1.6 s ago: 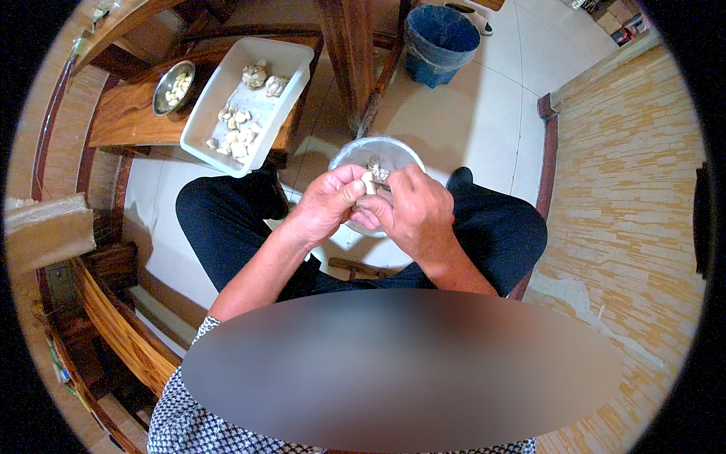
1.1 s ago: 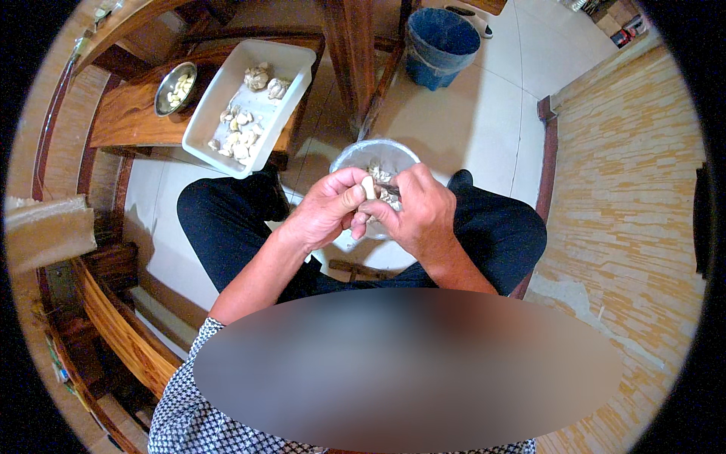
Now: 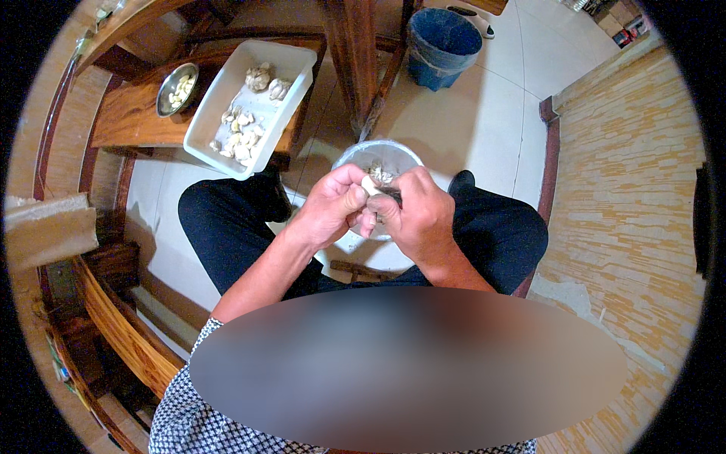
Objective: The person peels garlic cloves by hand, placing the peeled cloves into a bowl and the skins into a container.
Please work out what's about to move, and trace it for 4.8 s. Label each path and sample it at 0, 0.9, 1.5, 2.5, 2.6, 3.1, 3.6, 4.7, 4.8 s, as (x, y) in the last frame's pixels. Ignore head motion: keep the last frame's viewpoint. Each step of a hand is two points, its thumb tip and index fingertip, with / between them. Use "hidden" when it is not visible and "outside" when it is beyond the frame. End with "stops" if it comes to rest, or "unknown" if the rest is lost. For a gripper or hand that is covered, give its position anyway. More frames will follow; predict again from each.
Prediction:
small dark-handled knife: (390, 192) (391, 194) (389, 198) (387, 195) (387, 199) (387, 208) (391, 205) (389, 197) (389, 197)
left hand: (361, 186)/(368, 190) (362, 191)/(368, 194) (361, 191)/(369, 193) (364, 191)/(377, 191) (362, 189)/(376, 185) (352, 174)/(367, 175) (364, 185)/(365, 179) (365, 192)/(367, 188) (366, 192)/(366, 188)
right hand: (368, 203)/(395, 193) (372, 208)/(401, 197) (367, 211)/(397, 196) (365, 210)/(397, 197) (368, 210)/(397, 199) (368, 221)/(396, 207) (370, 208)/(390, 191) (364, 218)/(399, 194) (364, 218)/(399, 195)

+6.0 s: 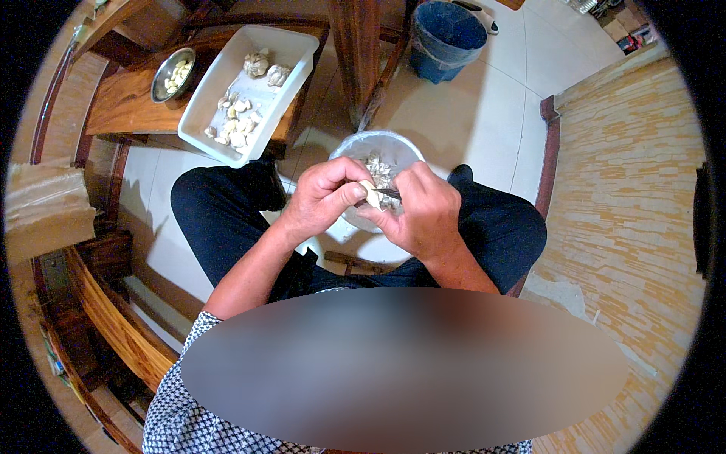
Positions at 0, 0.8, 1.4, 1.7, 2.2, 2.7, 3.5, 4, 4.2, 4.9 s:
garlic clove: (371, 193) (370, 192) (370, 188) (371, 186) (368, 175) (366, 167) (364, 168) (368, 172) (372, 164) (366, 165)
small dark-handled knife: (389, 193) (388, 202) (388, 199) (390, 203) (396, 193) (398, 186) (384, 173) (382, 170) (389, 169) (389, 192)
left hand: (365, 190)/(365, 189) (365, 189)/(363, 189) (365, 186)/(365, 187) (360, 181)/(363, 182) (362, 177)/(366, 170) (355, 163)/(365, 163) (359, 166)/(365, 175) (361, 167)/(366, 176) (361, 164)/(368, 171) (355, 165)/(360, 171)
right hand: (361, 213)/(399, 192) (364, 213)/(400, 198) (364, 210)/(400, 198) (364, 210)/(400, 199) (371, 194)/(390, 181) (379, 189)/(387, 177) (369, 177)/(379, 165) (370, 174)/(376, 169) (371, 171)/(379, 167) (370, 167)/(373, 168)

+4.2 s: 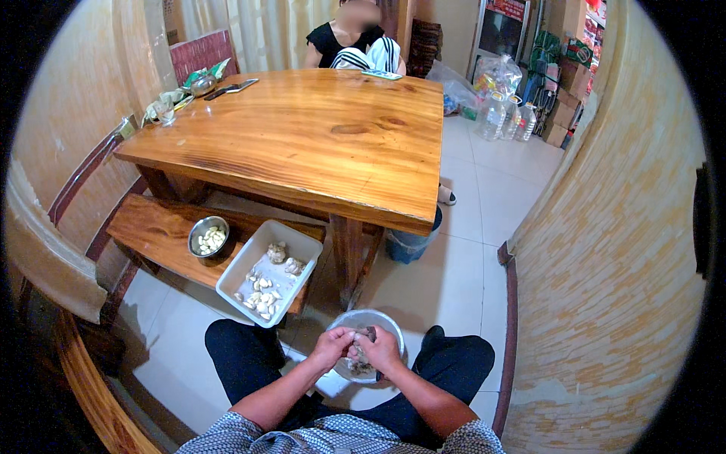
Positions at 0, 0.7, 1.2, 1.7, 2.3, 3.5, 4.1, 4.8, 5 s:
small dark-handled knife: (371, 334) (371, 349) (374, 346) stops

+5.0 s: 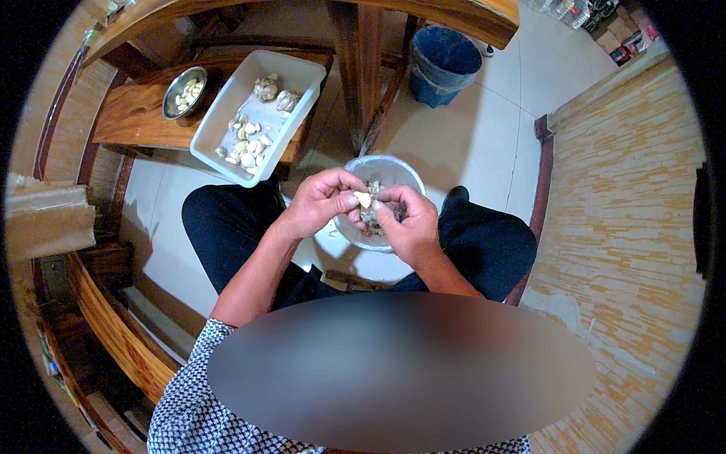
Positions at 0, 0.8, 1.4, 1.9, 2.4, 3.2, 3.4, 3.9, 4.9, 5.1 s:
garlic clove: (363, 199) (367, 199) (366, 206) (369, 204) (369, 209) (369, 213) (368, 219) (365, 218) (375, 199) (371, 192)
small dark-handled knife: (396, 211) (401, 211) (384, 203) (385, 209) (386, 211) (384, 215) (383, 222) (379, 218) (394, 209) (397, 204)
left hand: (357, 199)/(360, 194) (359, 197)/(368, 189) (358, 203)/(365, 198) (361, 200)/(367, 198) (360, 205)/(365, 203) (363, 208)/(367, 209) (362, 211)/(369, 217) (358, 207)/(366, 218) (364, 196)/(373, 201) (361, 196)/(364, 200)
right hand: (376, 208)/(382, 196) (368, 217)/(390, 193) (359, 225)/(385, 194) (361, 223)/(392, 211) (360, 229)/(397, 213) (360, 234)/(394, 216) (361, 238)/(393, 221) (359, 237)/(391, 220) (370, 210)/(379, 196) (373, 202)/(377, 192)

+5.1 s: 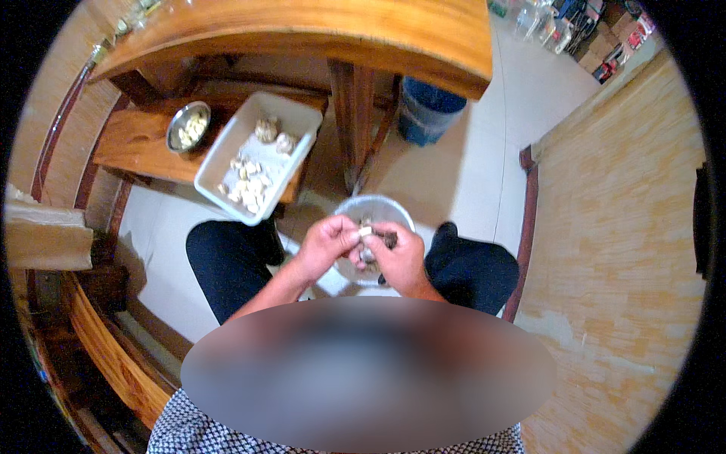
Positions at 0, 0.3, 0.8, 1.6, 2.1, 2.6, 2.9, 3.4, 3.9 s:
small dark-handled knife: (389, 241) (385, 252) (388, 250) (373, 254) (382, 251) (378, 252) (378, 254) (378, 258) (378, 250)

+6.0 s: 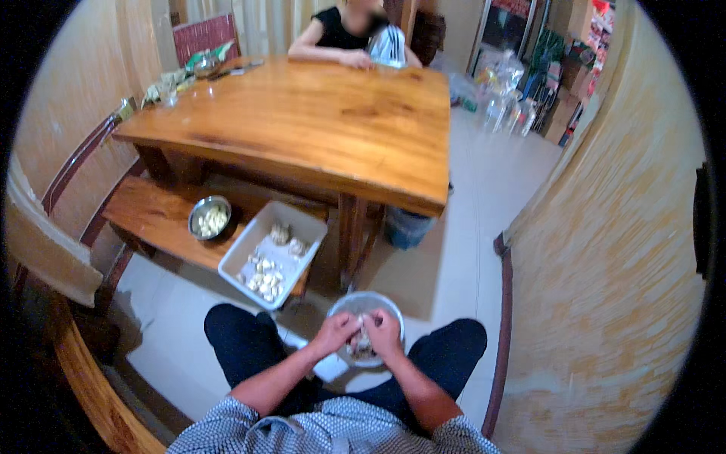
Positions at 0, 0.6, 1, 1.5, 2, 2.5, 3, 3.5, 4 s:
left hand: (359, 322)/(357, 330) (353, 317)/(360, 318) (348, 311)/(359, 319) (351, 315)/(357, 321) (353, 321)/(358, 321) (354, 326)/(356, 321) (354, 331)/(353, 326) stops
right hand: (365, 316)/(368, 316) (362, 317)/(364, 314) (360, 323)/(363, 318) (360, 321)/(363, 311) (360, 323)/(370, 313) stops

